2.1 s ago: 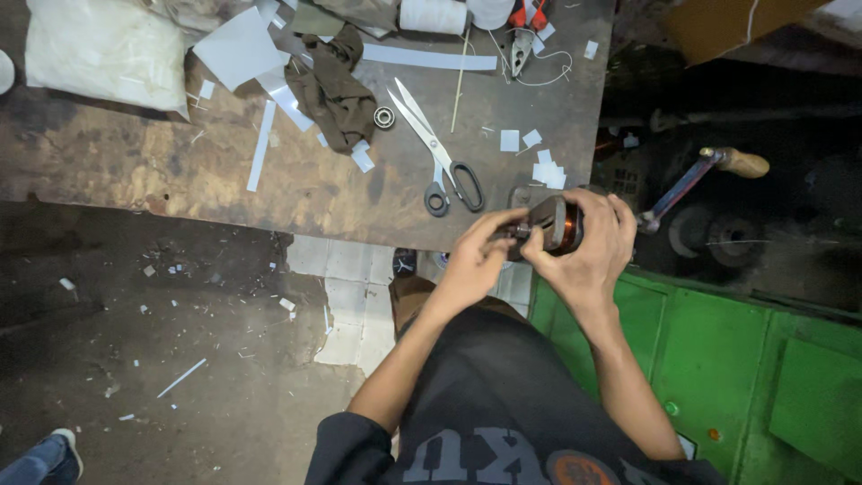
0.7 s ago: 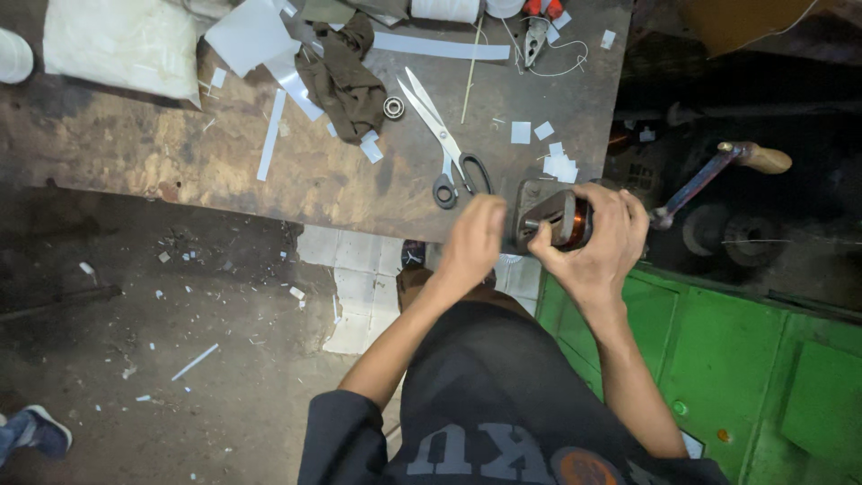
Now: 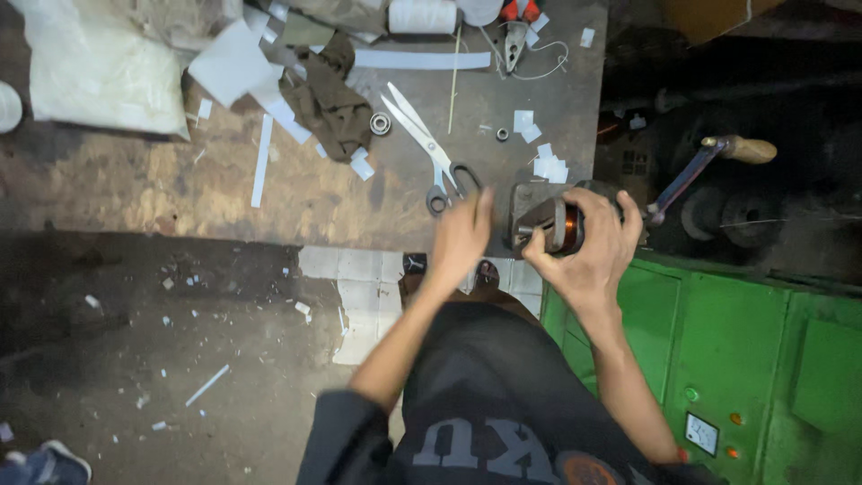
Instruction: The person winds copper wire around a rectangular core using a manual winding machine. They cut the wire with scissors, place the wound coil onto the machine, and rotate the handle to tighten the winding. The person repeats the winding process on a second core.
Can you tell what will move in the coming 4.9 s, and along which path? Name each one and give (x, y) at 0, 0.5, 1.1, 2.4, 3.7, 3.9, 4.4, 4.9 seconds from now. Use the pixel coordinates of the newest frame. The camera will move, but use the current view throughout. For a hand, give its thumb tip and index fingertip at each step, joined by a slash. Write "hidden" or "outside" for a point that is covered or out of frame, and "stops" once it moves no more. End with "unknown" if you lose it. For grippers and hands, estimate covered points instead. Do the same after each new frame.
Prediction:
slotted brown wooden plate: (545, 224) (550, 229) (432, 290) (415, 239) (402, 211) (402, 213) (410, 216) (403, 208)
copper coil on wooden former: (571, 226) (577, 233) (435, 267) hidden hidden hidden hidden hidden
left hand: (493, 199)/(495, 208) (516, 223)/(544, 219) (402, 279)/(392, 256) (409, 235)/(401, 203) (397, 207)/(387, 172) (398, 206)/(387, 172) (384, 203)/(385, 179) (380, 201)/(382, 182)
right hand: (539, 230)/(569, 198) (534, 229)/(571, 204) (468, 309)/(464, 267) (421, 242)/(431, 223) (394, 184)/(408, 171) (408, 192)/(415, 188) (459, 245)/(467, 244) (399, 163)/(396, 139)

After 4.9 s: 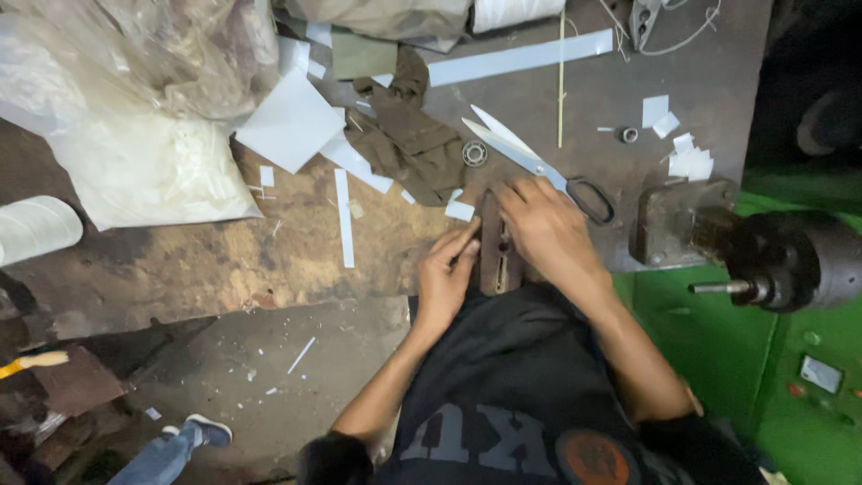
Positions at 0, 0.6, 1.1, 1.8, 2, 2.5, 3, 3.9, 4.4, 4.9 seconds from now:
slotted brown wooden plate: (498, 242) (628, 202) (548, 113) (535, 135) stops
copper coil on wooden former: hidden (502, 245) (501, 247) (502, 239) (502, 237) (509, 231) (523, 231) (520, 248) (520, 250) (504, 245)
left hand: (475, 248)/(474, 224) (484, 246)/(480, 220) (482, 251)/(473, 234) (491, 245)/(476, 234) (491, 244)/(477, 232) (499, 235)/(497, 211) (511, 239)/(510, 216) (506, 259)/(503, 240) (511, 255)/(510, 235) (491, 259)/(499, 226)
right hand: (503, 218)/(496, 188) (673, 180)/(677, 143) (577, 158)/(603, 120) (505, 227)/(500, 214) (509, 229)/(504, 208) (516, 228)/(517, 207) (527, 233)/(527, 213) (521, 266)/(526, 246) (523, 268)/(526, 247) (517, 252)/(512, 231)

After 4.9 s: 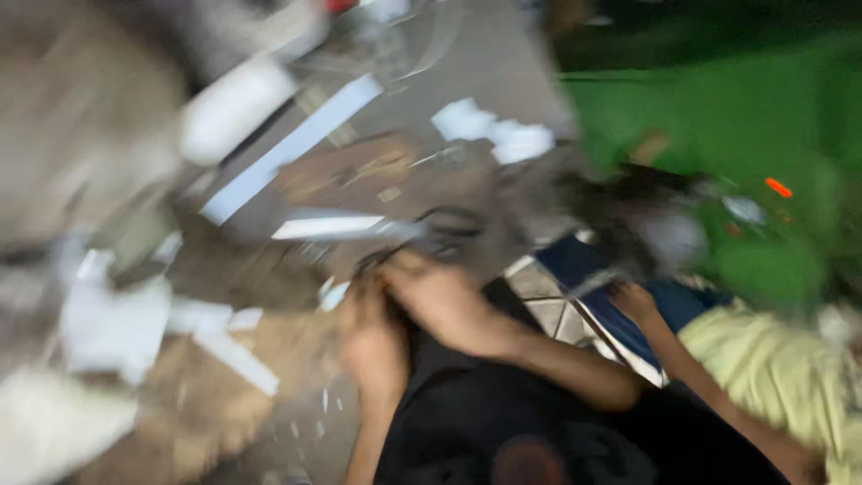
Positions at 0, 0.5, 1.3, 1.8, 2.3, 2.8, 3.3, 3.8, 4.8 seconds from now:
copper coil on wooden former: (384, 286) (365, 286) (371, 282) (367, 283) (370, 286) (372, 280) stops
left hand: (380, 304)/(370, 268) (360, 302)/(343, 270) (367, 304)/(350, 270) (368, 301)/(349, 272) (369, 293)/(353, 275) (372, 292)/(356, 269) stops
right hand: (400, 287)/(384, 268) (372, 288)/(364, 269) (380, 284)/(368, 265) (376, 286)/(360, 266) (378, 284)/(371, 265) (380, 281)/(366, 260) (383, 282)/(369, 259) (378, 281)/(360, 255) (377, 277)/(361, 258)

